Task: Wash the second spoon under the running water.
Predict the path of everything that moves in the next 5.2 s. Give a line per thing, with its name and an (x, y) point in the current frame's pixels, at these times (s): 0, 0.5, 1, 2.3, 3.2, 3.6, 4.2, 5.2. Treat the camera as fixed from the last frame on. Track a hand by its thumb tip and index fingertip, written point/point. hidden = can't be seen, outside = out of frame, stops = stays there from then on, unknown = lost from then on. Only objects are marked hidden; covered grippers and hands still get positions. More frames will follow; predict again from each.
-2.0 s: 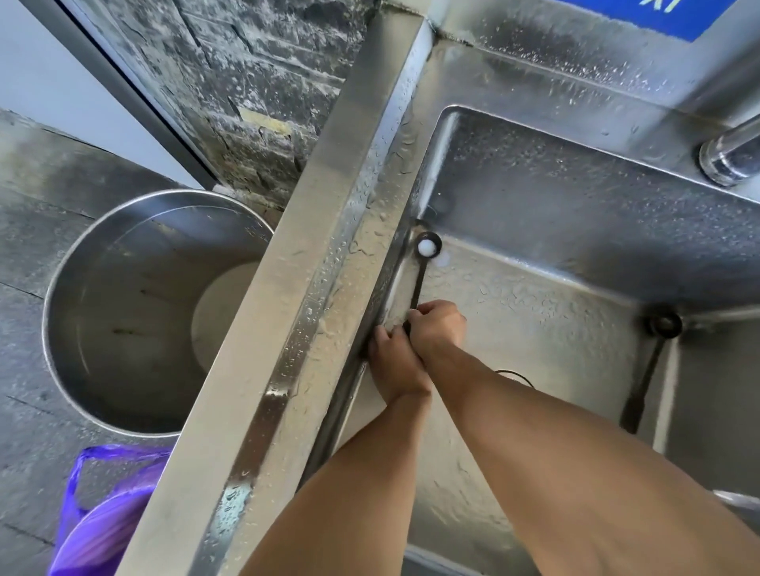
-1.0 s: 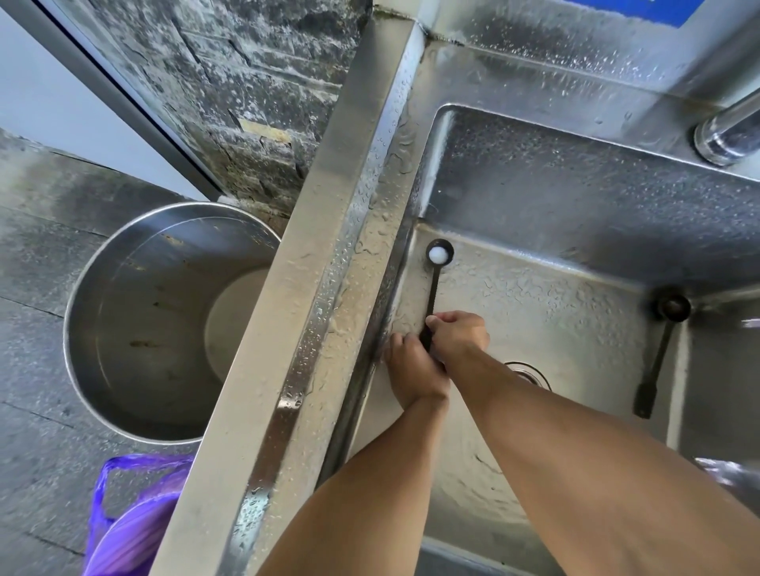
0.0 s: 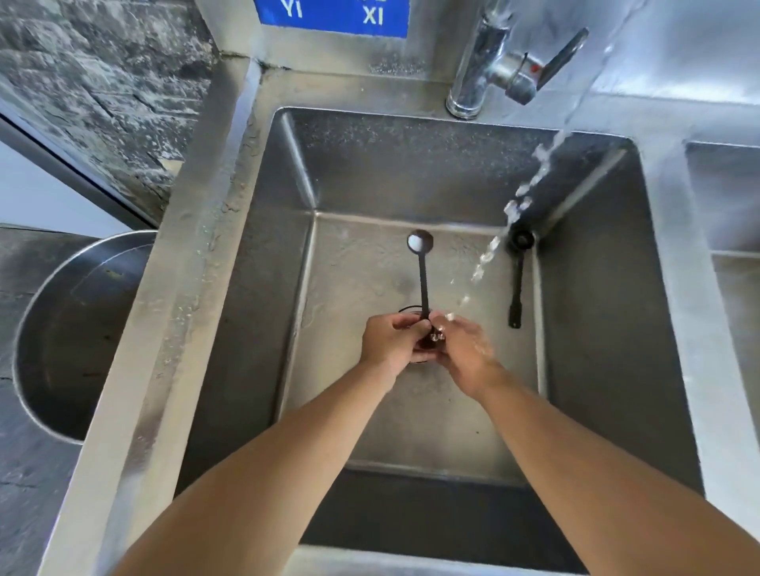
dark long-handled measuring spoon: (424, 291) (442, 328) (444, 349) (459, 384) (439, 382) (454, 362) (434, 344) (415, 294)
left hand: (426, 330)/(428, 330) (449, 391)/(450, 373) (413, 367)/(419, 381) (419, 332)/(433, 327) (407, 294)/(423, 333) (445, 316)/(459, 322) (428, 307)/(441, 319) (415, 296)/(429, 317)
right hand: (433, 320)/(421, 321) (436, 328)/(423, 337) (441, 348)/(426, 350) (463, 385)/(443, 387) (446, 386)/(443, 398) (460, 356)/(449, 380) (438, 360)/(423, 367) (431, 329)/(411, 329)

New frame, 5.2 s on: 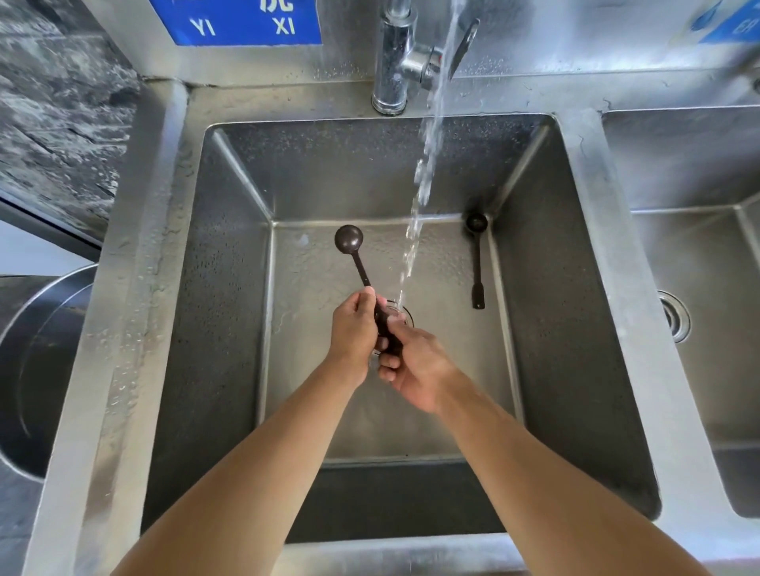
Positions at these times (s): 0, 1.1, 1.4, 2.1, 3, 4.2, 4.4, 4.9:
dark long-handled measuring spoon: (368, 289) (411, 350) (408, 362) (415, 349) (453, 304) (450, 268) (449, 266) (449, 261)
left hand: (370, 291)/(385, 309) (404, 305)/(424, 331) (384, 313)/(405, 334) (394, 318)/(417, 324) (459, 329)/(455, 306) (441, 287)/(447, 281) stops
right hand: (387, 321)/(368, 323) (413, 344)/(399, 355) (413, 357)/(400, 370) (446, 381)/(451, 396) (471, 352)/(458, 349) (459, 302)/(452, 306) (460, 304)/(452, 310) (463, 307)/(455, 310)

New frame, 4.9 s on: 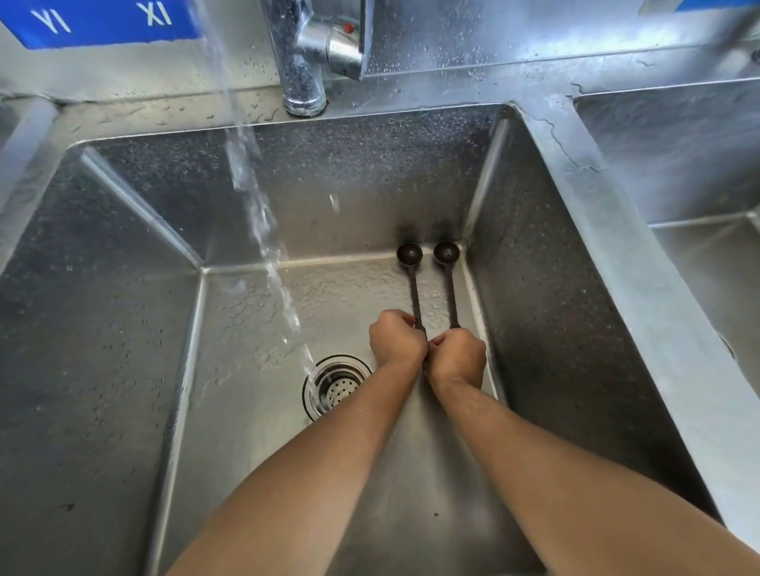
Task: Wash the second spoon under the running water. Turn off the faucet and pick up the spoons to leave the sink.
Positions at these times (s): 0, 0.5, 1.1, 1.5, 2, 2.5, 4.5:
chrome faucet lever: (367, 33) (367, 33) (367, 33) (367, 33) hidden hidden (380, 4)
left hand: (409, 335)/(415, 323) (394, 355)/(397, 342) (301, 391)/(307, 386) (262, 283)/(263, 273) (240, 133)/(245, 107) (233, 119)/(254, 114) (233, 111)/(258, 105)
right hand: (437, 357)/(427, 362) (428, 341)/(437, 335) (390, 373)/(411, 348) (358, 257)/(382, 243) (346, 72)/(383, 90) (357, 27)/(352, 44) (360, 24)/(357, 57)

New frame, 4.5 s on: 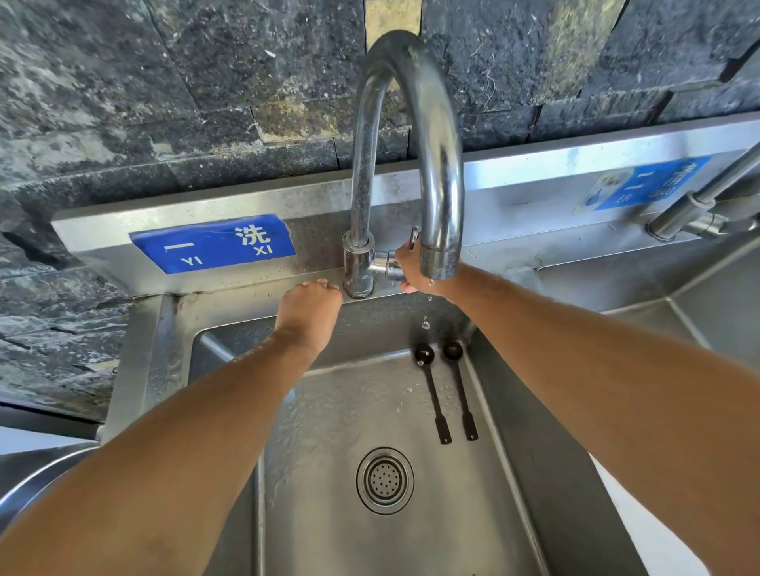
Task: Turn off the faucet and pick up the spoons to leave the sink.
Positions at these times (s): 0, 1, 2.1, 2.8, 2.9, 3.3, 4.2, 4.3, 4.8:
dark long-handled measuring spoon: (433, 394) (433, 394) (436, 390) (431, 391) (433, 391) (416, 396) (417, 421) (414, 424) (444, 428)
dark long-handled measuring spoon: (461, 391) (461, 391) (465, 386) (460, 386) (458, 388) (461, 390) (477, 410) (471, 407) (501, 409)
left hand: (314, 303)/(325, 289) (361, 324)/(353, 316) (444, 386)/(427, 391) (432, 399)/(433, 401) (432, 400)/(435, 401) (411, 409)/(414, 404) (421, 431)/(417, 425) (420, 433)/(415, 425) (450, 446)/(448, 431)
right hand: (402, 252)/(399, 266) (454, 313)/(457, 301) (478, 395)/(473, 394) (469, 394)/(465, 392) (468, 395)/(465, 392) (463, 405)/(470, 390) (482, 418)/(475, 414) (478, 416)/(471, 410) (510, 421)/(505, 411)

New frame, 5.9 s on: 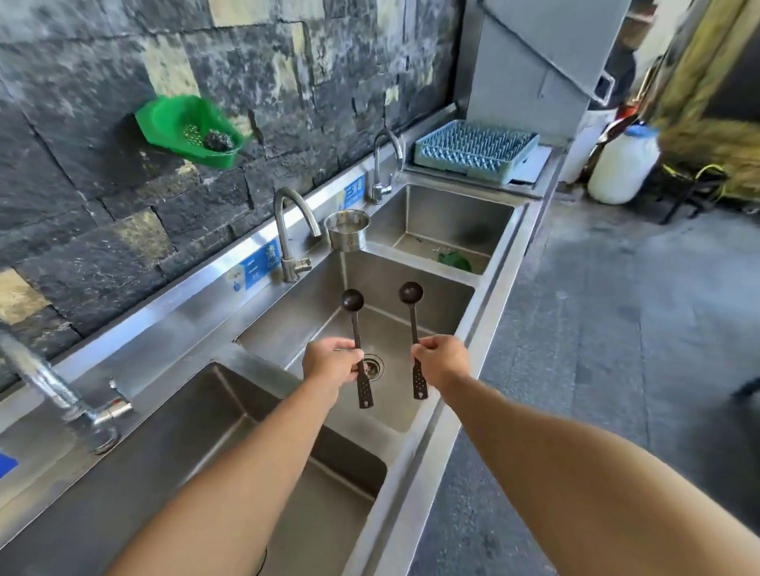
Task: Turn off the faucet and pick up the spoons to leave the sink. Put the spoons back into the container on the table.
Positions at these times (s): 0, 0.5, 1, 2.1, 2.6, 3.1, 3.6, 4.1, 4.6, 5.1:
dark long-handled measuring spoon: (359, 348) (558, 332) outside hidden hidden hidden hidden hidden hidden hidden
dark long-handled measuring spoon: (416, 341) (626, 354) outside hidden hidden hidden hidden hidden hidden hidden
left hand: (361, 359)/(356, 348) (567, 347)/(563, 334) outside unknown
right hand: (416, 350)/(410, 358) (634, 372)/(626, 382) outside unknown

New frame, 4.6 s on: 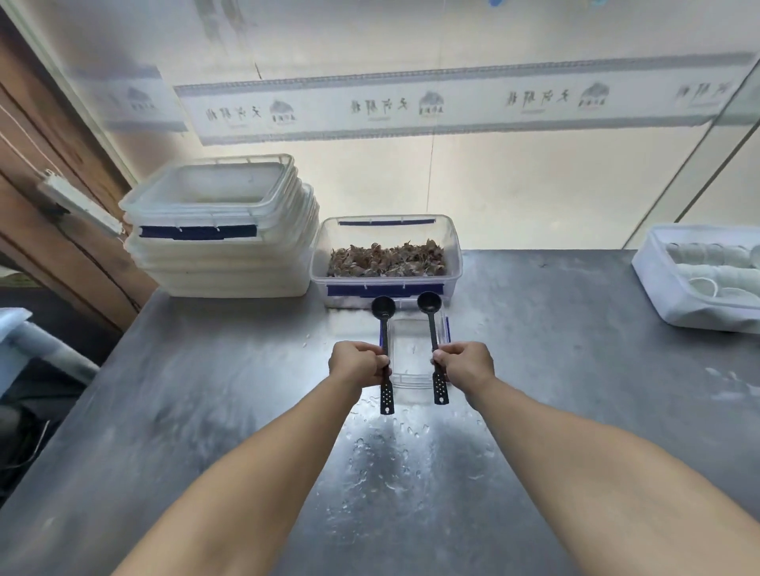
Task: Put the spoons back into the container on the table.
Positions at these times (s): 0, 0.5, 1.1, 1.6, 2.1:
dark long-handled measuring spoon: (385, 354) (401, 342) (405, 344) stops
left hand: (384, 365)/(382, 357) (398, 348)/(398, 341) (400, 348)/(404, 344) (396, 346)/(402, 343) (397, 337)/(401, 335)

